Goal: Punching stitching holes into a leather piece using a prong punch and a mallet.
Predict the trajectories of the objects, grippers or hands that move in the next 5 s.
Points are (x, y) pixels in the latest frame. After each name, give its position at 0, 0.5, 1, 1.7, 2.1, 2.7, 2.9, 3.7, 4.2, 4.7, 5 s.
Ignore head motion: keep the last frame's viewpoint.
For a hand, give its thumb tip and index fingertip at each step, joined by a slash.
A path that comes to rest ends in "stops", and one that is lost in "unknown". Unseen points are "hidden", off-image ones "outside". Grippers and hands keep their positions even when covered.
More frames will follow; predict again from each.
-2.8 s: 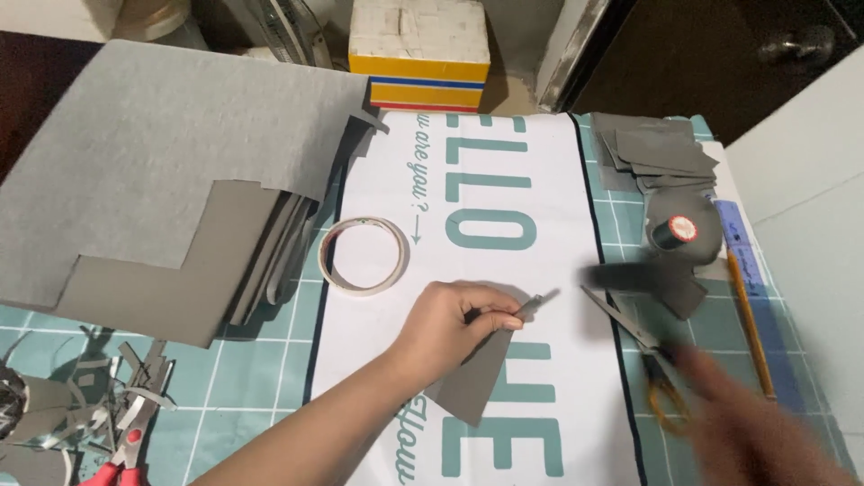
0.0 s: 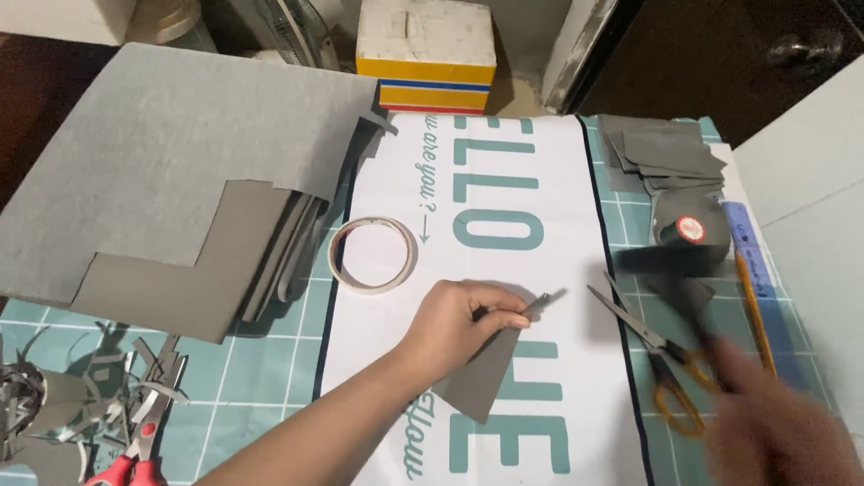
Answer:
black hammer: (695, 317) (658, 330) (621, 342) (641, 221) (595, 229) (619, 287) (626, 276) (658, 296) (796, 341) (691, 303) (763, 257)
metal prong punch: (532, 309) (527, 308) (526, 310) (527, 306) (525, 306) hidden hidden hidden (595, 294) (575, 291) (615, 278)
folded gray leather rectangle: (478, 374) (473, 372) (473, 374) (472, 363) (474, 357) (724, 409) (673, 368) (645, 352) (493, 320) (492, 329) (499, 333)
left hand: (526, 320)/(528, 309) (523, 316)/(524, 308) (526, 321)/(528, 314) (496, 309)/(493, 283) (508, 347)/(480, 298) (467, 257)/(487, 285) (485, 295)/(494, 302) (515, 349)/(548, 305) (453, 247)/(542, 281) (505, 308)/(511, 324) (515, 328)/(521, 328)

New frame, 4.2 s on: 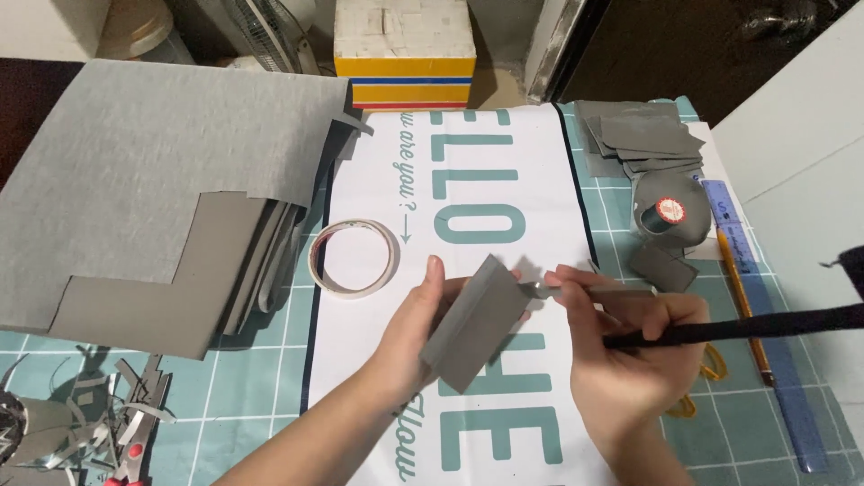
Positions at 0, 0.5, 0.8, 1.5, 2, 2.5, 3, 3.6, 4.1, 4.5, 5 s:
black hammer: (769, 325) (670, 293) (739, 241) (724, 242) (679, 232) (614, 208) (629, 231) stops
metal prong punch: (574, 290) (556, 287) (597, 271) (597, 265) (558, 277) (529, 276) (536, 281) stops
folded gray leather rectangle: (475, 323) (477, 331) (485, 335) (476, 321) (477, 344) (487, 354) stops
left hand: (429, 253)/(524, 280) (490, 309)/(497, 324) (500, 328)/(506, 327) (474, 303)/(461, 280) (471, 333)/(440, 293) (458, 337)/(445, 314) (460, 331)/(444, 314) stops
right hand: (568, 287)/(639, 324) (549, 286)/(592, 316) (604, 256)/(640, 275) (607, 253)/(653, 277) (559, 266)/(614, 272) (524, 265)/(563, 258) (531, 277)/(579, 269) (530, 283)/(580, 271) stops

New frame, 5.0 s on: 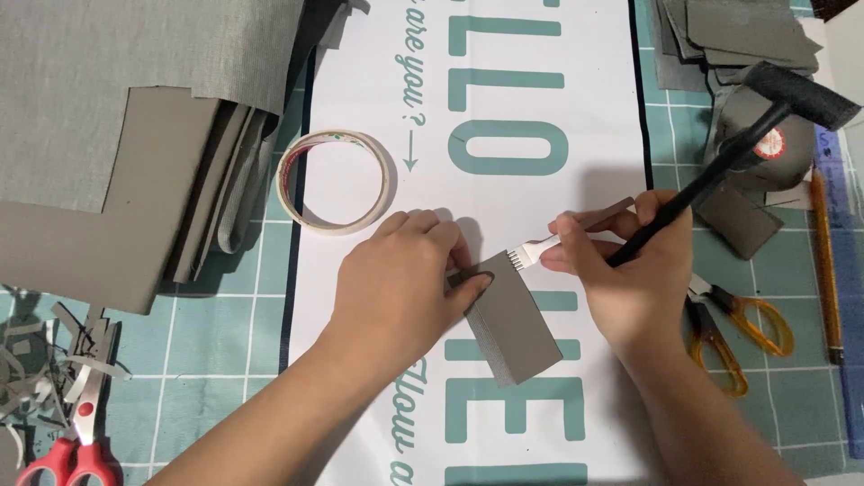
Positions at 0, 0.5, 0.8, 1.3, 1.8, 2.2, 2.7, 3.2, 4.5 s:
black hammer: (720, 166) (720, 165) (720, 164) (717, 162) (713, 162) (713, 163) (715, 161) (720, 163) (644, 204)
metal prong punch: (570, 231) (569, 231) (569, 231) (570, 231) (569, 231) (569, 231) (569, 229) (571, 232) (554, 242)
right hand: (565, 233)/(634, 217) (565, 230)/(634, 216) (564, 230)/(631, 214) (566, 231)/(633, 212) (565, 229)/(630, 211) (564, 230)/(632, 212) (566, 226)/(631, 217) (565, 230)/(634, 218) (537, 244)/(601, 246)

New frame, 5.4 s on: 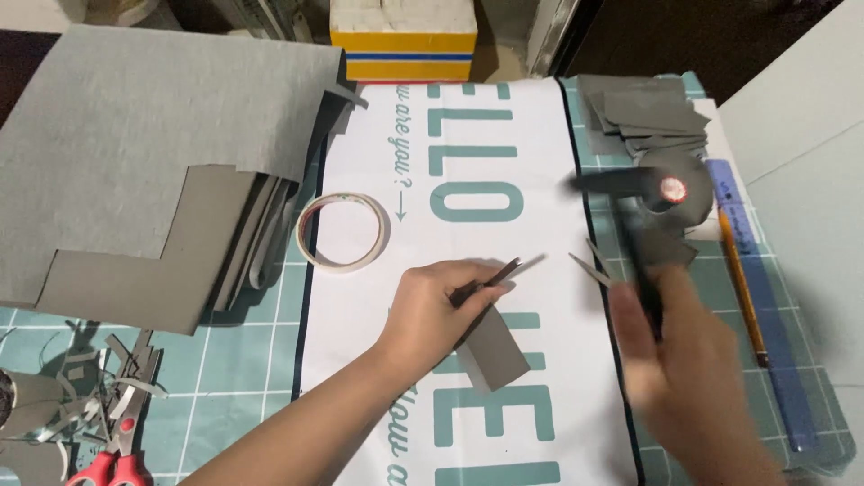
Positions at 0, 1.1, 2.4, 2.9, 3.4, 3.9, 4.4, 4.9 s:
black hammer: (632, 250) (730, 264) (574, 293) (611, 286) (646, 276) (678, 280) (571, 278) (571, 290)
right hand: (614, 296)/(631, 314) (707, 345)/(699, 292) (619, 346)/(612, 303) (615, 339)/(597, 311) (679, 351)/(638, 312) (647, 361)/(642, 292) (633, 332)/(621, 300) (629, 352)/(607, 307)

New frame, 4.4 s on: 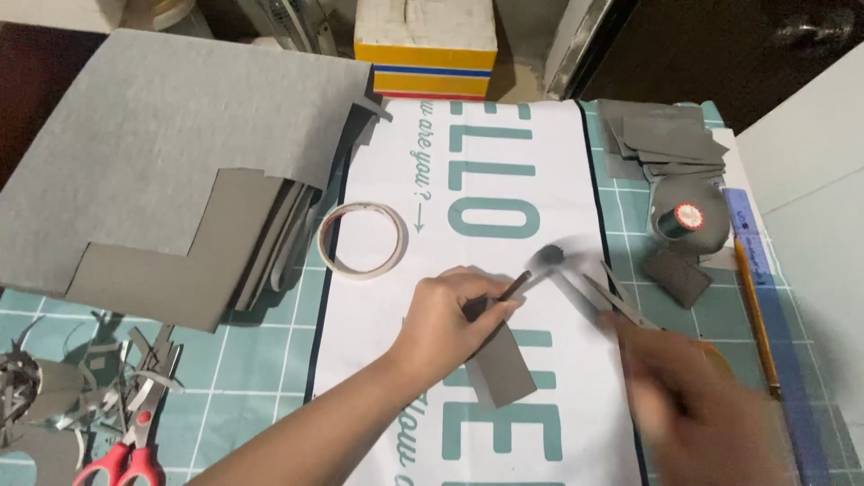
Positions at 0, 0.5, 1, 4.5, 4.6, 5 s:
black hammer: (594, 308) (592, 320) (594, 319) (668, 322) (774, 333) (617, 324)
right hand: (656, 367)/(644, 334) (650, 386)/(629, 339) (656, 371)/(638, 328) (718, 390)/(664, 343) (744, 371)/(659, 354) (661, 365)/(649, 375)

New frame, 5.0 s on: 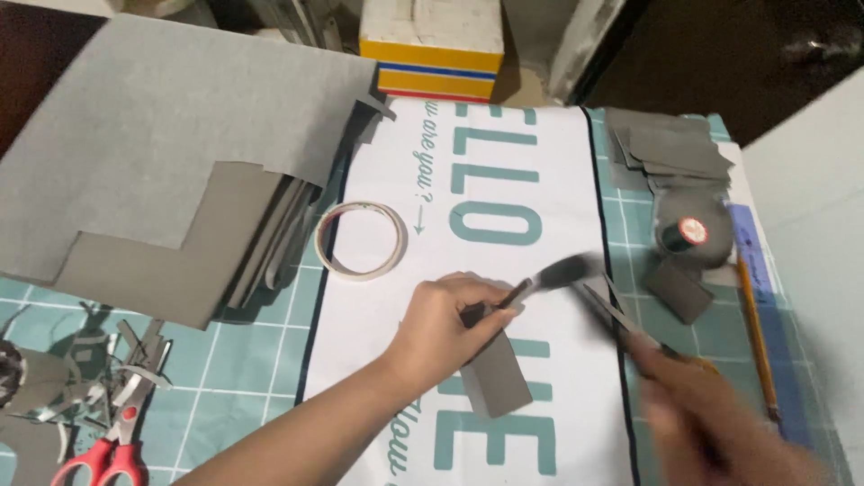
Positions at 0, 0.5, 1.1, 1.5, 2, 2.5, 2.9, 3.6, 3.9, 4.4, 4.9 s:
black hammer: (618, 328) (598, 333) (624, 248) (615, 226) (650, 228) (667, 237) (695, 239) (645, 224) (618, 225) (606, 223) (604, 223)
metal prong punch: (509, 298) (508, 299) (509, 300) (526, 298) (551, 288) (554, 293) (569, 288) (562, 287) (537, 295) stops
folded gray leather rectangle: (495, 371) (495, 370) (495, 372) (499, 359) (490, 347) (484, 319) (488, 314) (483, 340) stops
left hand: (517, 312)/(519, 300) (517, 313)/(520, 298) (518, 316)/(517, 298) (500, 340)/(488, 284) (494, 317)/(492, 304) (489, 283)/(498, 279) (492, 283)/(502, 279) (483, 306)/(473, 287) (481, 338)/(473, 293) stops
right hand: (662, 371)/(650, 380) (641, 388)/(636, 342) (534, 327)/(589, 314) (532, 296)/(561, 291) (543, 292)/(600, 297) (538, 291)/(598, 293) (560, 276)/(623, 281) (556, 276)/(599, 272) (537, 280)/(574, 273) (534, 280)/(569, 271) (532, 280)/(567, 270)

